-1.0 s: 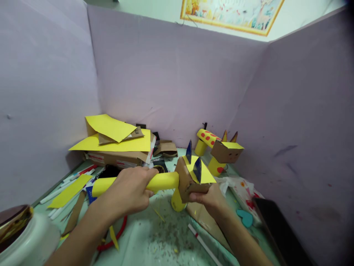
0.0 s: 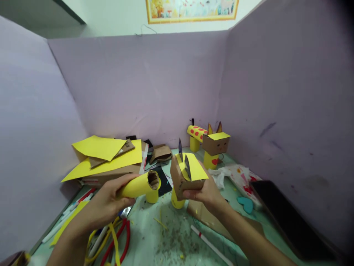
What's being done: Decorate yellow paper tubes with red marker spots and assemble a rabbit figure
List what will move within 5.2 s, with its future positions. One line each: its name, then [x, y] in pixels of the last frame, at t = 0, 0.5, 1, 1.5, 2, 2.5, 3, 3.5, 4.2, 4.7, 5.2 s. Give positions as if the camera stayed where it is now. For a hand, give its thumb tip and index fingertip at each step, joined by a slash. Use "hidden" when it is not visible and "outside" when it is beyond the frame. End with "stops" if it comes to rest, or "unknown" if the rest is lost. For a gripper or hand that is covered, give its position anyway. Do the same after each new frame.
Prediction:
long yellow paper tube with red spots: [133, 188] [115, 179] [128, 186] [131, 193] [164, 265] [175, 244] [101, 234] [37, 239] [111, 227] [129, 263] outside
cardboard rabbit head on a yellow tube: hidden [183, 178] [178, 177] [175, 180] [128, 238] [128, 238] [128, 238] [121, 220] [186, 184] [194, 177] [185, 172]
left hand: [134, 199]/[146, 177] [120, 167]/[119, 162] [130, 193]/[137, 176] [130, 203]/[141, 184] outside/[182, 253] outside/[191, 256] outside/[126, 227] outside/[70, 218] [113, 252]/[125, 225] [155, 231]/[151, 193] [182, 209]/[176, 191]

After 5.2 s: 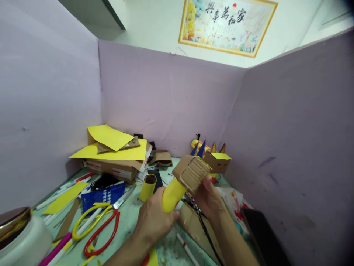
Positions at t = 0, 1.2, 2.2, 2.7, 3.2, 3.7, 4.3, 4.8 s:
long yellow paper tube with red spots: [151, 259] [151, 259] [151, 259] [151, 259] [151, 259] [151, 259] [151, 259] outside
cardboard rabbit head on a yellow tube: [190, 175] [179, 182] [181, 180] [179, 181] [188, 182] [188, 180] [185, 183] [193, 180]
left hand: [175, 211]/[172, 194] [178, 202]/[162, 167] [173, 195]/[163, 168] [159, 174]/[157, 166] unknown
right hand: [208, 175]/[190, 163] [178, 197]/[174, 177] [185, 184]/[181, 164] [187, 172]/[175, 171] [194, 167]/[179, 171] [193, 173]/[184, 171] [178, 190]/[179, 171] [188, 191]/[189, 175]

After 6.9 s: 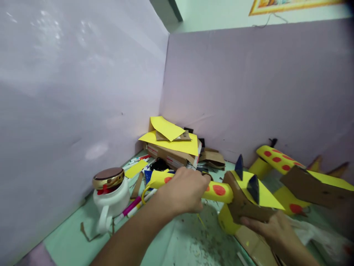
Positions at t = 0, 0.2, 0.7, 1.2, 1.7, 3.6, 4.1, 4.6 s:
long yellow paper tube with red spots: [191, 186] [193, 186] [188, 168] [188, 176] [188, 183] hidden [189, 181] [190, 182]
cardboard rabbit head on a yellow tube: [249, 201] [255, 202] [254, 198] [257, 196] [248, 196] [252, 193] stops
left hand: [200, 199]/[206, 192] [197, 194]/[204, 188] [205, 178]/[209, 165] unknown
right hand: [240, 217]/[239, 219] [241, 215]/[241, 217] [247, 212]/[248, 207] [250, 213]/[255, 213] [241, 214]/[235, 193] [249, 220]/[249, 172] stops

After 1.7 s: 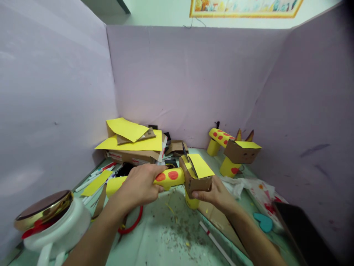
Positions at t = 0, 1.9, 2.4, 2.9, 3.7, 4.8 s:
cardboard rabbit head on a yellow tube: [196, 176] [197, 173] [196, 172] [197, 172] [196, 173] [207, 167]
right hand: [191, 193]/[188, 176] [195, 196]/[195, 156] [194, 196]/[196, 155] [194, 195]/[195, 156] [195, 196]/[195, 155] [202, 180]/[202, 165]

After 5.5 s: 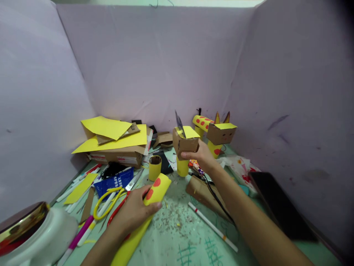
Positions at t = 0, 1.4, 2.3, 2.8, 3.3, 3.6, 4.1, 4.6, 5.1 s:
long yellow paper tube with red spots: [143, 220] [146, 220] [155, 214] [154, 214] [154, 216] [154, 216] [153, 216] [173, 221] [182, 226]
cardboard rabbit head on a yellow tube: [186, 143] [173, 135] [174, 133] [171, 136] [174, 136] stops
left hand: [161, 204]/[161, 193] [160, 210]/[163, 195] [168, 212]/[169, 196] [167, 211]/[169, 197] [169, 211]/[170, 197] [168, 210]/[170, 196] [168, 210]/[169, 195] [186, 226]/[186, 207] [188, 219]/[193, 226]
right hand: [181, 155]/[184, 141] [168, 143]/[174, 127] [175, 137]/[175, 114] [166, 138]/[174, 123] [172, 137]/[182, 127] [177, 139]/[183, 126] [181, 142]/[189, 124] [190, 194]/[190, 184] [192, 199]/[188, 200]

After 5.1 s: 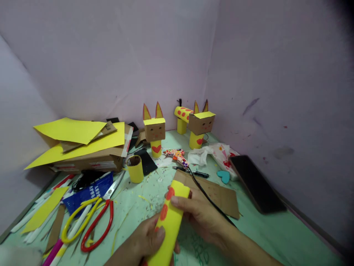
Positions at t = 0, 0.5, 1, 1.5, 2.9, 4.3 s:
long yellow paper tube with red spots: [166, 229] [141, 213] [144, 214] [148, 222] [149, 224] [170, 214]
white marker with red tip: [197, 219] [198, 219] [198, 220] [189, 207] [199, 192] [191, 182]
small white marker cap: [177, 203] [177, 203] [177, 203] [172, 188] hidden [132, 198]
left hand: [167, 224]/[177, 226] [143, 201]/[147, 199] [150, 202]/[151, 199] [157, 207]/[158, 198] [129, 194]/[128, 188] unknown
right hand: [170, 200]/[168, 201] [190, 217]/[195, 211] [182, 214]/[190, 210] [176, 194]/[180, 202] [188, 181]/[180, 168] [175, 192]/[182, 176]

